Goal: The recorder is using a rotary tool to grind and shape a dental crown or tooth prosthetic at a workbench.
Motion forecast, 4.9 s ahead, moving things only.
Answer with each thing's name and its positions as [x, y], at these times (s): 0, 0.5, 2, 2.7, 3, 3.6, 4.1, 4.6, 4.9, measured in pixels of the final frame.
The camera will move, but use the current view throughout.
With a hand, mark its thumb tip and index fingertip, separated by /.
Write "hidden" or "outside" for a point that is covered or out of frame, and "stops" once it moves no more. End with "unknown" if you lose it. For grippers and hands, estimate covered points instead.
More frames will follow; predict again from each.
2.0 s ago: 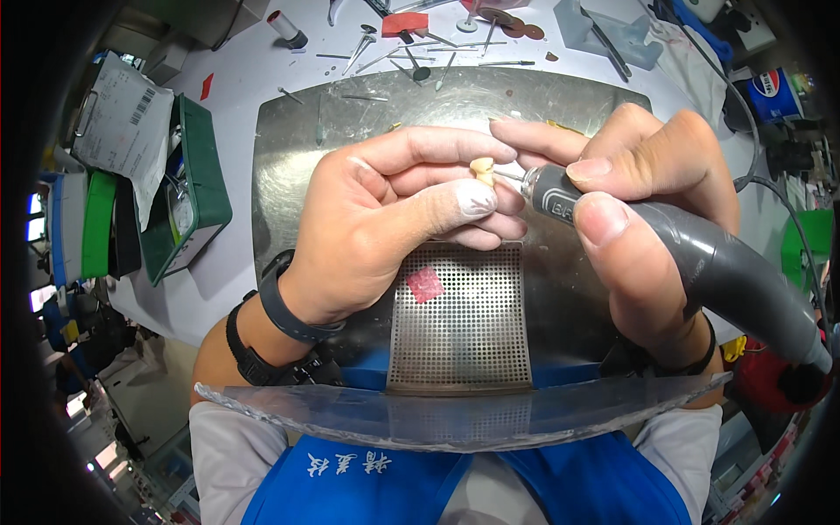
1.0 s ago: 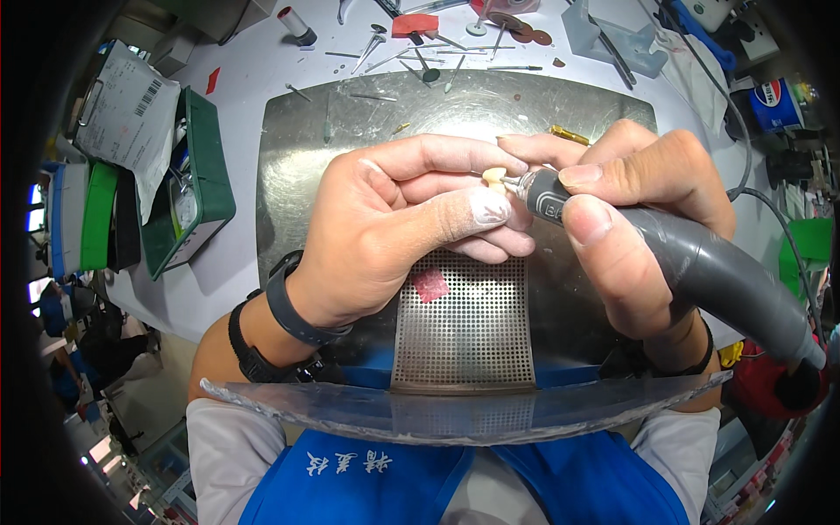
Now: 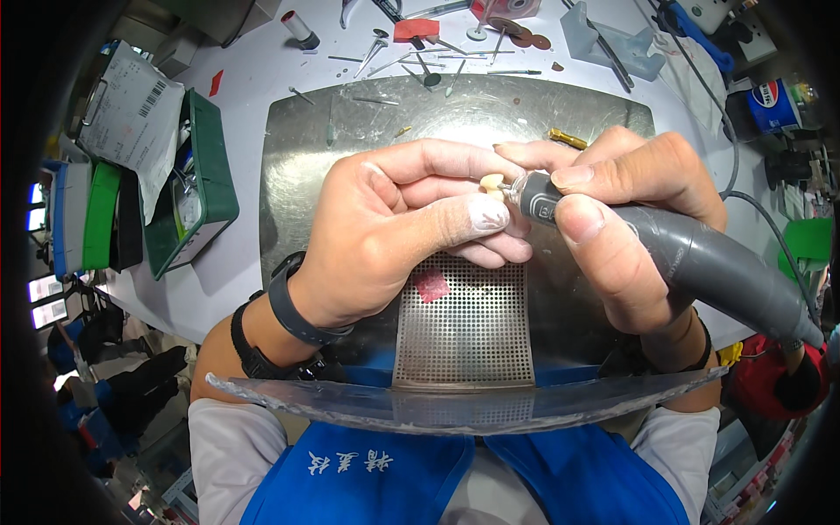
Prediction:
dark gray rotary handpiece: [682, 252] [681, 256] [684, 275] [711, 237] [709, 262] [683, 265] [687, 257] stops
ivory dental bridge: [492, 185] [492, 191] [495, 200] [501, 194] [500, 202] [502, 210] stops
left hand: [487, 204]/[511, 173] [489, 208]/[508, 177] [501, 231]/[502, 179] [497, 223]/[503, 162] [485, 223]/[499, 172] [486, 218]/[502, 177] [493, 220]/[506, 179] stops
right hand: [577, 218]/[587, 196] [578, 229]/[585, 201] [586, 235]/[595, 203] [629, 200]/[626, 174] [622, 232]/[620, 199] [575, 229]/[594, 215] [575, 223]/[596, 210] [581, 218]/[601, 211] [583, 219]/[599, 210]

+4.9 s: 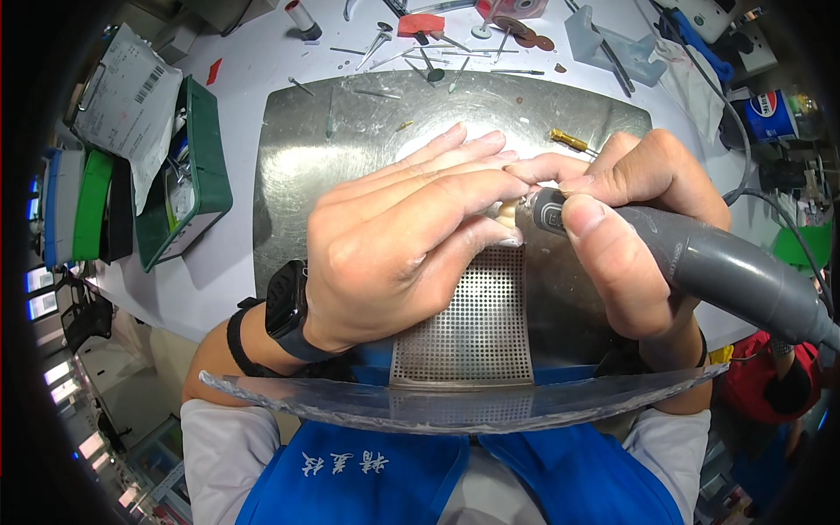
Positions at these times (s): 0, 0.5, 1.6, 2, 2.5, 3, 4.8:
right hand: [590, 217]/[605, 210] [583, 217]/[600, 210] [582, 212]/[596, 205] [583, 210]/[594, 207] [588, 215]/[603, 208] [589, 210]/[601, 203] [576, 226]/[603, 214]

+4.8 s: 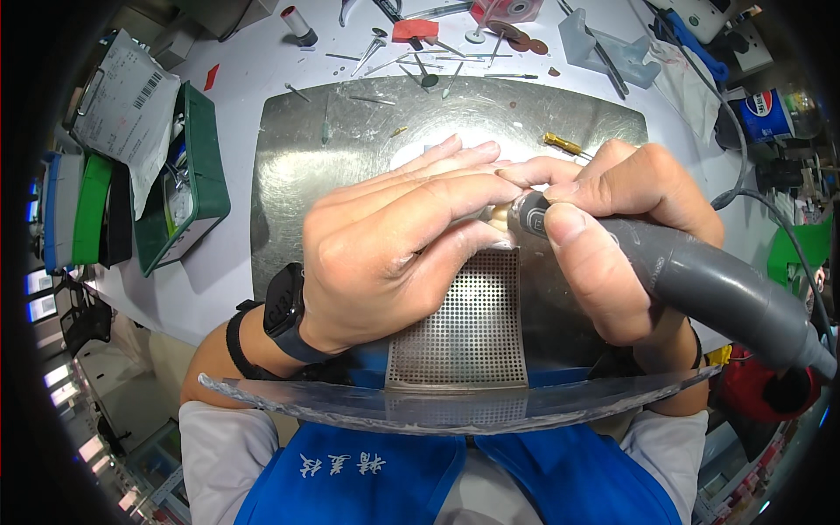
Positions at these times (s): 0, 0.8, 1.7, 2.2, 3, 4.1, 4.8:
dark gray rotary handpiece: [676, 268] [681, 256] [720, 252] [712, 246] [706, 237] [700, 278] [685, 278]
ivory dental bridge: hidden hidden [492, 189] [495, 167] [477, 157] [496, 183] [496, 189]
right hand: [566, 230]/[593, 218] [572, 224]/[592, 212] [654, 226]/[644, 183] [657, 217]/[638, 174] [649, 207]/[631, 166] [625, 235]/[625, 196] [590, 226]/[599, 209]

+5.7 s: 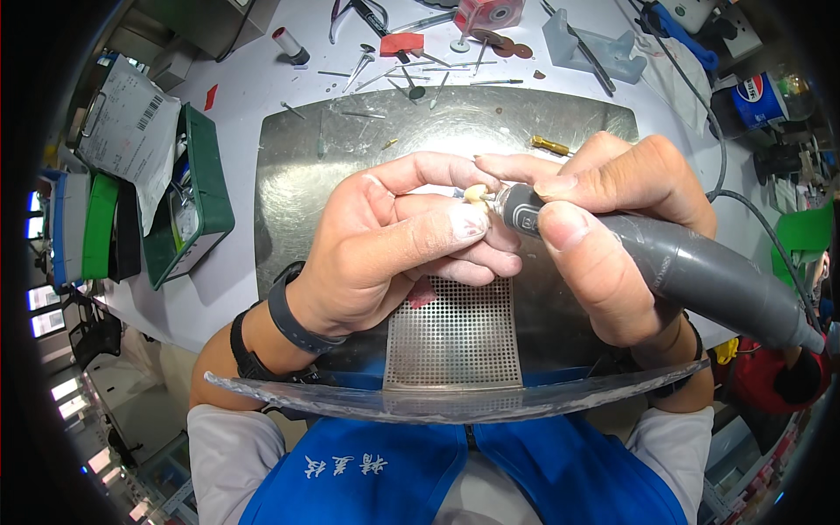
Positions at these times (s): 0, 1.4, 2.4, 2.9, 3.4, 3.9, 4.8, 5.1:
dark gray rotary handpiece: [667, 260] [683, 254] [662, 268] [663, 254] [656, 266] [662, 257] [701, 226] [693, 244]
left hand: [455, 213]/[487, 182] [450, 208]/[482, 178] [466, 215]/[485, 177] [462, 217]/[483, 181] [469, 214]/[484, 175] [462, 221]/[482, 181] [445, 205]/[472, 165] [452, 201]/[472, 157]
right hand: [560, 232]/[578, 209] [602, 225]/[609, 191] [550, 220]/[558, 209] [551, 226]/[566, 209] [549, 228]/[557, 211] [552, 228]/[570, 211] [641, 189]/[619, 172] [617, 216]/[612, 178]

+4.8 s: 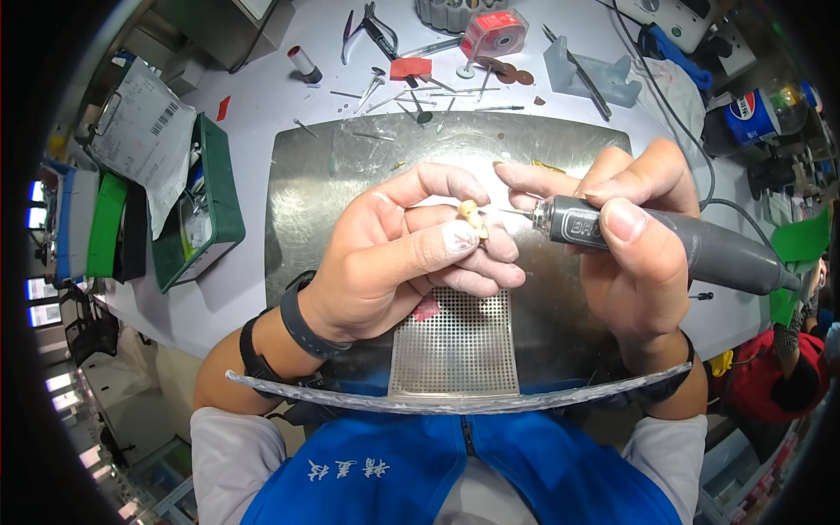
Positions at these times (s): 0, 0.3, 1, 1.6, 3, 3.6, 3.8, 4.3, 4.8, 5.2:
dark gray rotary handpiece: [682, 244] [673, 259] [635, 287] [678, 234] [627, 291] [703, 261] [714, 234] [667, 261] [663, 275] [691, 194]
ivory dental bridge: [472, 217] [474, 214] [480, 214] [477, 195] hidden [476, 202] [471, 201] [478, 202] [482, 213] [422, 137]
left hand: [453, 225]/[477, 189] [459, 222]/[478, 181] [467, 231]/[489, 196] [463, 215]/[473, 168] unknown
right hand: [628, 213]/[609, 197] [605, 237]/[603, 203] [553, 250]/[565, 231] [630, 208]/[616, 188] [548, 243]/[555, 234] [648, 227]/[647, 207] [669, 195]/[657, 178] [584, 226]/[593, 205] [582, 238]/[589, 219] [628, 134]/[613, 144]

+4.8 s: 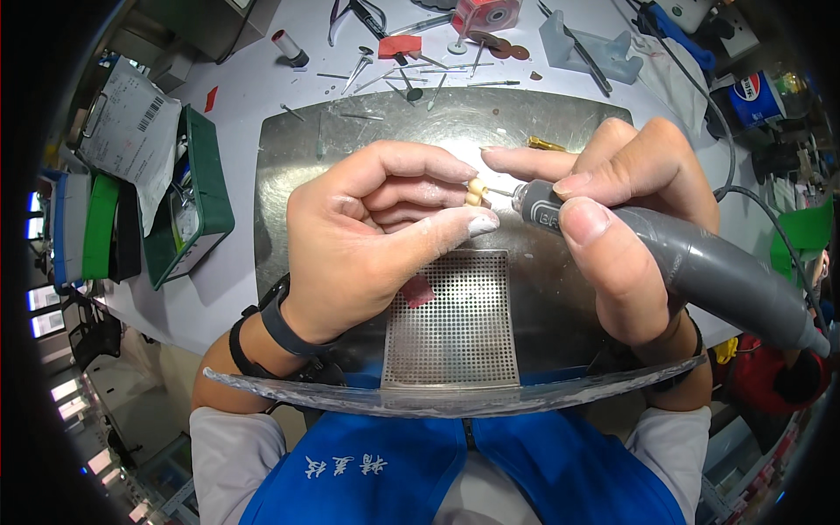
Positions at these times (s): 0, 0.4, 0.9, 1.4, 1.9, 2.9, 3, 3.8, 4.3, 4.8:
dark gray rotary handpiece: [682, 256] [703, 168] [622, 39] [594, 31] stops
ivory dental bridge: [475, 192] [408, 112] [425, 129] [548, 97] [533, 116] [484, 179] [484, 178] [493, 183] [490, 181] [499, 178]
left hand: [465, 221]/[457, 163] [408, 150]/[393, 89] [420, 155]/[408, 117] [365, 103]/[370, 92] [381, 152]/[381, 135] [449, 205]/[448, 148] [450, 205]/[448, 150] [456, 209]/[459, 183] [442, 200]/[450, 171] [441, 199]/[449, 170]
right hand: [585, 214]/[592, 194] [632, 103]/[615, 115] [602, 48]/[583, 61] [568, 119]/[565, 102] [550, 133]/[546, 118] [510, 198]/[500, 172] [509, 199]/[500, 172] [510, 204]/[505, 185] [503, 217]/[494, 139] [504, 216]/[490, 152]

